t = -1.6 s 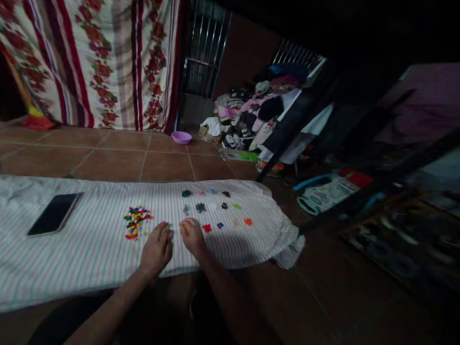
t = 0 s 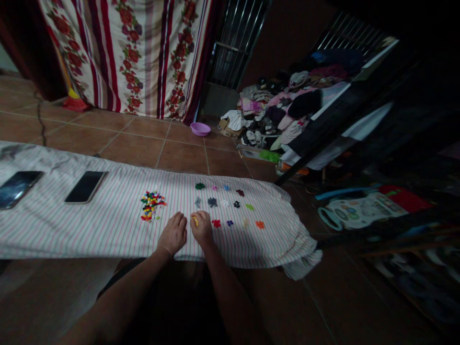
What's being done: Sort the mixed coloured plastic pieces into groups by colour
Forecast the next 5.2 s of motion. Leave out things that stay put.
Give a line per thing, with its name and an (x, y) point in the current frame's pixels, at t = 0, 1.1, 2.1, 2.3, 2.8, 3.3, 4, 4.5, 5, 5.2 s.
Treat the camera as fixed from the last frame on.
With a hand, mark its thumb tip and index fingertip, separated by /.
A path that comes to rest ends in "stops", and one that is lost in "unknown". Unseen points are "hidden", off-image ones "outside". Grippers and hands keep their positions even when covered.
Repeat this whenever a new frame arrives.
small lime green plastic piece: (158, 218) hidden (160, 215) (172, 214) (232, 206) (253, 207) (248, 205) hidden hidden hidden
left hand: (183, 228)/(188, 220) (172, 244)/(180, 229) (134, 229)/(141, 226) (128, 225)/(133, 218) (130, 218)/(133, 213) (132, 214)/(133, 211) (132, 214)/(133, 211) (132, 214)/(133, 211) (133, 214)/(137, 207) (134, 214)/(136, 208)
right hand: (194, 218)/(190, 218) (191, 218)/(185, 212) (162, 219)/(158, 218) (175, 218)/(171, 215) (236, 211)/(231, 207) (256, 210)/(252, 207) (250, 207)/(248, 204) (190, 194)/(184, 192) (158, 200)/(152, 198) (157, 201)/(153, 200)

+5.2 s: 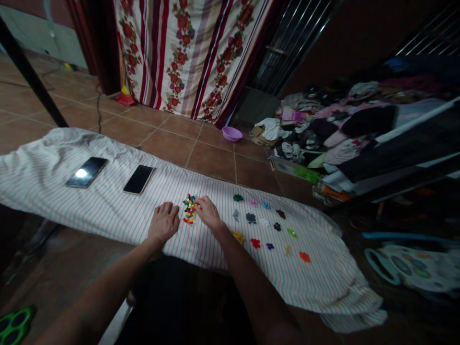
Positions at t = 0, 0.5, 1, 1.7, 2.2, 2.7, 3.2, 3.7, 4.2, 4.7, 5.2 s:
small pink plastic piece: hidden (196, 205) (199, 204) (245, 197) (241, 196) hidden hidden hidden hidden hidden hidden
left hand: (177, 216)/(179, 209) (176, 215)/(179, 210) (177, 215)/(178, 210) (177, 215)/(178, 209) (177, 215)/(179, 209) (177, 215)/(179, 209) (188, 231)/(183, 206) (190, 215)/(188, 199) (182, 206)/(182, 194) (187, 213)/(190, 201) (187, 215)/(191, 201)
right hand: (196, 206)/(192, 204) (196, 207)/(192, 205) (201, 208)/(199, 207) (246, 199)/(244, 197) (243, 196)/(239, 195) (234, 194)/(229, 192) (207, 207)/(202, 205) (201, 199)/(195, 197) (182, 212)/(179, 201) (192, 208)/(190, 206) (197, 216)/(194, 207)

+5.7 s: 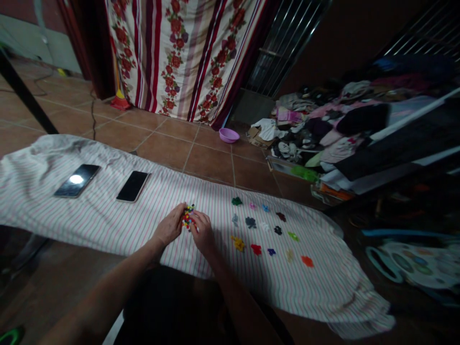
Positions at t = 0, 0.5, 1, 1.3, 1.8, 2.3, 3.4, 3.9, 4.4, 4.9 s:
small purple plastic piece: hidden hidden hidden hidden hidden (187, 203) (229, 222) (274, 256) (274, 255) hidden
left hand: (181, 218)/(186, 205) (180, 217)/(185, 208) (186, 222)/(191, 217) (182, 218)/(188, 215) (179, 217)/(185, 213) (179, 217)/(186, 213) (180, 218)/(185, 216) (180, 219)/(183, 217) (173, 222)/(176, 214) (178, 241)/(181, 227)
right hand: (192, 223)/(187, 216) (187, 220)/(182, 212) (194, 222)/(189, 215) (192, 219)/(185, 214) (194, 206)/(188, 204) (187, 206)/(184, 205) (231, 226)/(225, 222) (278, 259)/(273, 254) (278, 262)/(271, 254) (261, 252)/(255, 245)

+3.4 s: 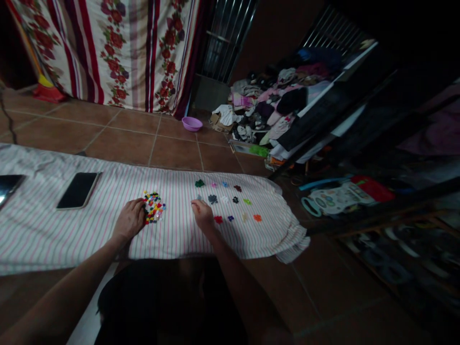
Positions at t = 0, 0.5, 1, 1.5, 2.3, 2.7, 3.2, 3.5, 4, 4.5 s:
small purple plastic piece: (193, 202) (233, 220) (234, 220) hidden hidden hidden hidden hidden hidden hidden
small red plastic piece: hidden hidden hidden hidden hidden (158, 210) (162, 210) (173, 210) (217, 219) (221, 221)
left hand: (143, 210)/(148, 207) (143, 211)/(147, 208) (137, 216)/(140, 208) (145, 232)/(147, 219) (145, 233)/(144, 217) (145, 233)/(146, 218) (148, 230)/(145, 214) (151, 228)/(146, 212) (150, 229)/(146, 213) (142, 231)/(143, 217)
right hand: (194, 205)/(189, 203) (236, 221)/(233, 219) (237, 224)/(232, 220) (221, 219)/(216, 215) (156, 214)/(152, 212) (158, 212)/(153, 211) (165, 212)/(162, 210) (174, 213)/(171, 211) (220, 222)/(216, 218) (224, 226)/(222, 221)

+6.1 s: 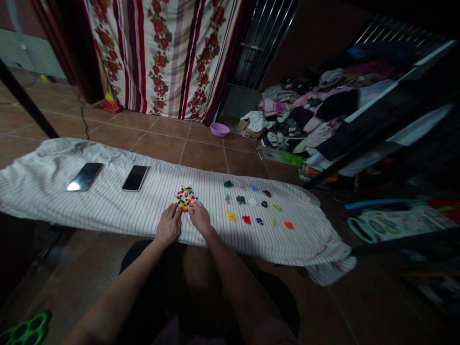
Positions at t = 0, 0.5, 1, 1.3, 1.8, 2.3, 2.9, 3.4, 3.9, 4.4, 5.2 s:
small yellow plastic piece: hidden (192, 206) (194, 207) (203, 209) (229, 210) (230, 212) (228, 211) hidden hidden hidden hidden
right hand: (191, 209)/(187, 207) (191, 209)/(188, 208) (194, 208)/(192, 208) (203, 211)/(200, 209) (230, 211)/(226, 208) (232, 213)/(227, 212) (227, 209)/(223, 209) (200, 210)/(196, 210) (188, 209)/(186, 209) (186, 205)/(185, 205) (191, 206)/(188, 205)

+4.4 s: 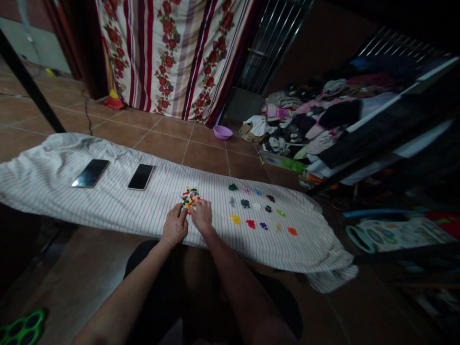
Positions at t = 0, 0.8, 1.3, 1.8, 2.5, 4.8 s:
small yellow plastic piece: hidden (196, 205) (215, 211) (231, 212) (232, 215) hidden
right hand: (191, 206)/(190, 206) (196, 208)/(193, 207) (216, 212)/(213, 211) (234, 215)/(229, 212) (234, 214)/(231, 216) (215, 201)/(213, 201)

